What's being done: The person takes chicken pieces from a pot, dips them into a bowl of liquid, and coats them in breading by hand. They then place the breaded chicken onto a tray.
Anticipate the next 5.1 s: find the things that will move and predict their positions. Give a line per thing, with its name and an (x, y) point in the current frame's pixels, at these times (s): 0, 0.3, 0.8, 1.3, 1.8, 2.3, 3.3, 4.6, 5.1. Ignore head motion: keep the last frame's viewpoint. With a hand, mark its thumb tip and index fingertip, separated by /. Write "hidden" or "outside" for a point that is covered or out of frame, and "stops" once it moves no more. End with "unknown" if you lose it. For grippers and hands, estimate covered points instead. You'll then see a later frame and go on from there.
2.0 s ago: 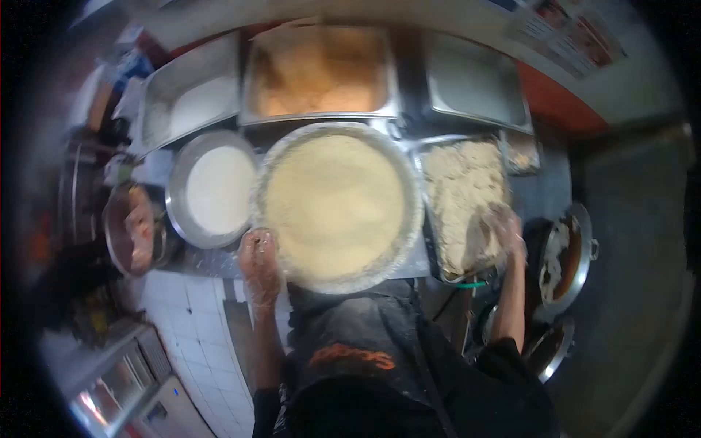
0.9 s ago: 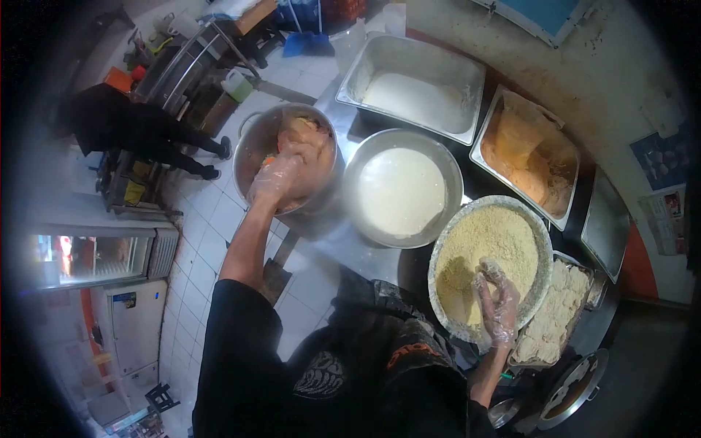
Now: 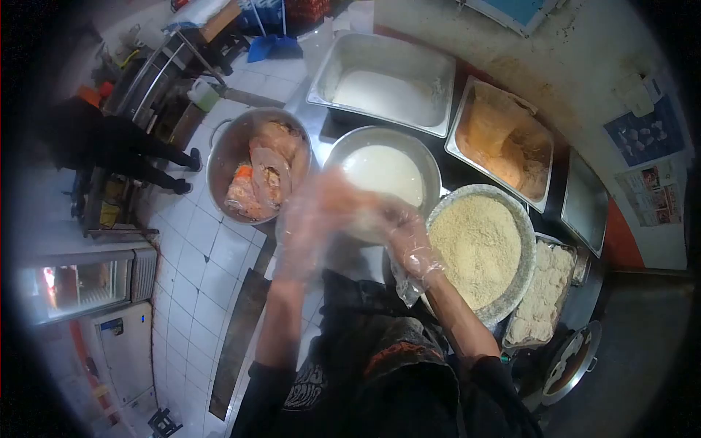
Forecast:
chicken fillet: (353, 205) (380, 212) (386, 201) (381, 188) (394, 190) (401, 158) (386, 198) (480, 240) (476, 251)
left hand: (323, 188)/(334, 168) (359, 206)/(363, 190) (374, 206)/(368, 189) (333, 217)/(330, 210) (326, 221)/(324, 214) (337, 226)/(335, 219) (492, 267)/(505, 242) (451, 302)/(462, 286) (464, 286)/(444, 259)
right hand: (365, 216)/(366, 195) (399, 215)/(397, 200) (416, 202)/(412, 196) (376, 200)/(377, 203) (401, 182)/(407, 183) (413, 147)/(421, 148) (413, 202)/(406, 213) (499, 235)/(493, 231) (477, 279)/(479, 285)

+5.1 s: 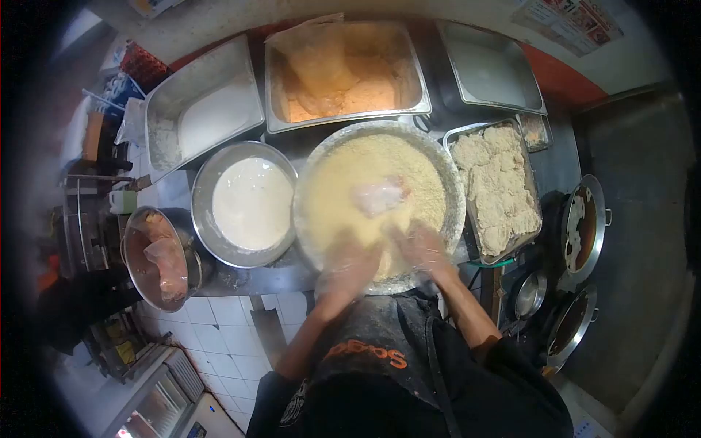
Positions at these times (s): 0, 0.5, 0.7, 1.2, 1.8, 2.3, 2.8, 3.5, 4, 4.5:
left hand: (380, 244)/(348, 227) (358, 240)/(368, 225) (386, 228)/(369, 202) (388, 216)/(389, 179) (383, 178)/(370, 144) (376, 175)/(368, 155) (389, 214)/(402, 208) (343, 221)/(369, 214) (370, 225)/(380, 217) (392, 222)/(400, 214)
right hand: (395, 225)/(409, 225) (396, 235)/(398, 232) (414, 213)/(413, 207) (402, 218)/(399, 206) (406, 170)/(406, 163) (408, 159)/(407, 159) (349, 184)/(342, 167) (331, 213)/(323, 189) (334, 205)/(323, 187) (350, 193)/(340, 168)

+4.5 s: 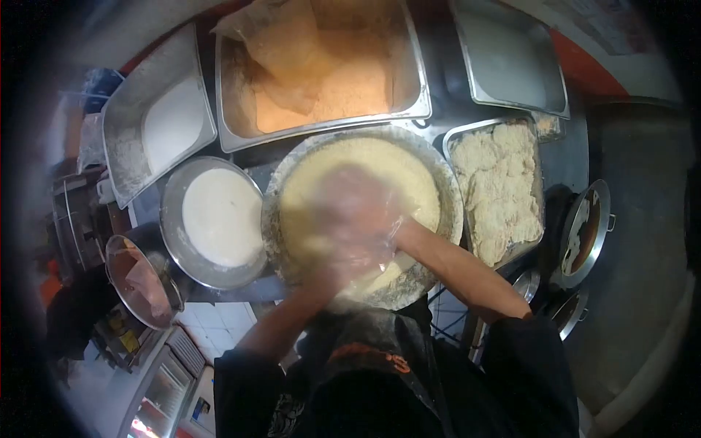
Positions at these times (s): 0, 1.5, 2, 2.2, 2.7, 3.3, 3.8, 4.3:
left hand: (374, 242)/(384, 227) (381, 252)/(383, 229) (371, 257)/(375, 245) (349, 253)/(359, 236) (354, 272)/(354, 249) (366, 255)/(353, 225) (370, 244)/(372, 222) (399, 289)/(395, 271)
right hand: (326, 212)/(314, 180) (336, 212)/(322, 192) (319, 218)/(311, 194) (311, 228)/(303, 206) (305, 242)/(295, 217) (292, 221)/(281, 194) (309, 193)/(307, 171) (405, 226)/(404, 182)

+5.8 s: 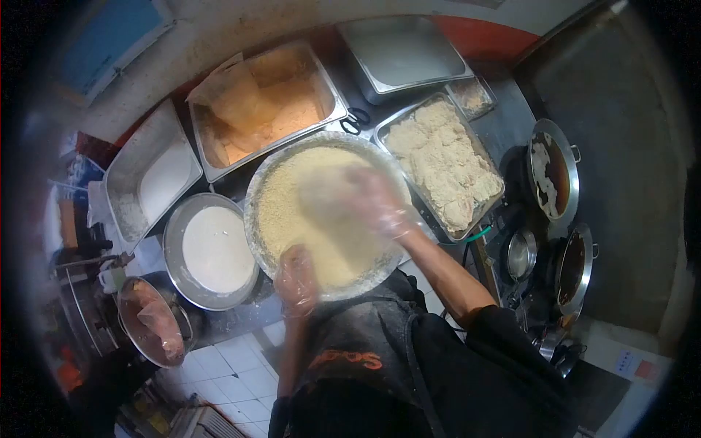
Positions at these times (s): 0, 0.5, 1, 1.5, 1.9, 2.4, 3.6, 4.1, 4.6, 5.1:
chicken fillet: (326, 195) (475, 172) (480, 181) (465, 183) (465, 183) hidden hidden hidden hidden hidden
chicken fillet: hidden hidden hidden hidden hidden hidden (184, 327) (212, 300) (212, 292) (216, 286)
left hand: (304, 253)/(298, 244) (303, 252)/(298, 243) (300, 248)/(292, 240) (300, 250)/(292, 242) (192, 327)/(184, 325) (163, 325)/(156, 317) (175, 328)/(174, 317) (210, 304)/(208, 294) (203, 304)/(203, 293) (209, 301)/(208, 282)
right hand: (338, 193)/(343, 172) (490, 172)/(489, 155) (494, 184)/(494, 177) (486, 188)/(486, 181) (443, 181)/(440, 167) (349, 212)/(342, 194) (194, 322)/(189, 303) (208, 292)/(209, 284) (206, 277)/(209, 270) (203, 265)/(209, 261)

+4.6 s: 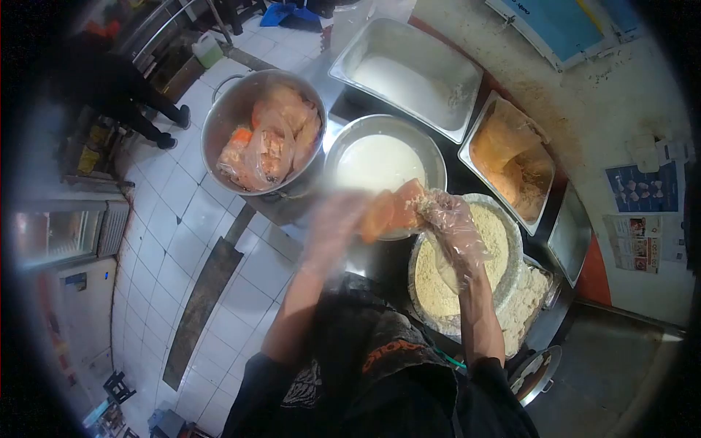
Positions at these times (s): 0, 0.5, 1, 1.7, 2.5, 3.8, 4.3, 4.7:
chicken fillet: (391, 211) (407, 216) (381, 179) (400, 181) (404, 171) (398, 180) (488, 213) (476, 257)
left hand: (370, 205)/(369, 195) (378, 212)/(389, 198) (332, 217)/(333, 209) (326, 218)/(327, 212) (400, 254)/(397, 244) (444, 323)/(463, 305) (437, 310)/(451, 298) (440, 302)/(451, 285)
right hand: (419, 205)/(414, 199) (438, 201)/(431, 200) (374, 185)/(377, 183) (409, 164)/(422, 168) (411, 155)/(422, 160) (404, 169)/(409, 176) (498, 213)/(490, 225) (496, 270)/(493, 269)

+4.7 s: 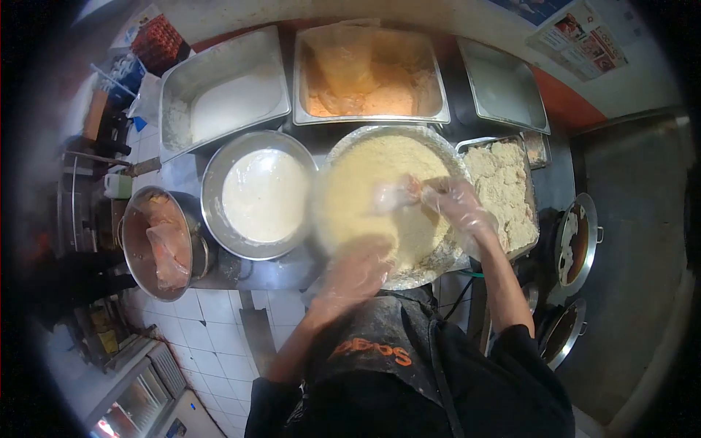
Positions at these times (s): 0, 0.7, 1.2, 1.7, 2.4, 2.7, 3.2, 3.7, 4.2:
left hand: (386, 265)/(386, 240) (412, 240)/(371, 218) (401, 214)/(417, 185) (410, 222)/(413, 209) (387, 234)/(393, 223) (356, 243)/(351, 232) (371, 262)/(373, 249) (390, 182)/(369, 158) (404, 201)/(422, 204)
right hand: (424, 192)/(425, 191) (419, 222)/(425, 222) (395, 191)/(392, 174) (377, 185)/(366, 168) (361, 204)/(352, 185) (350, 213)/(342, 194) (345, 228)/(334, 210) (410, 166)/(412, 152) (380, 179)/(379, 167)

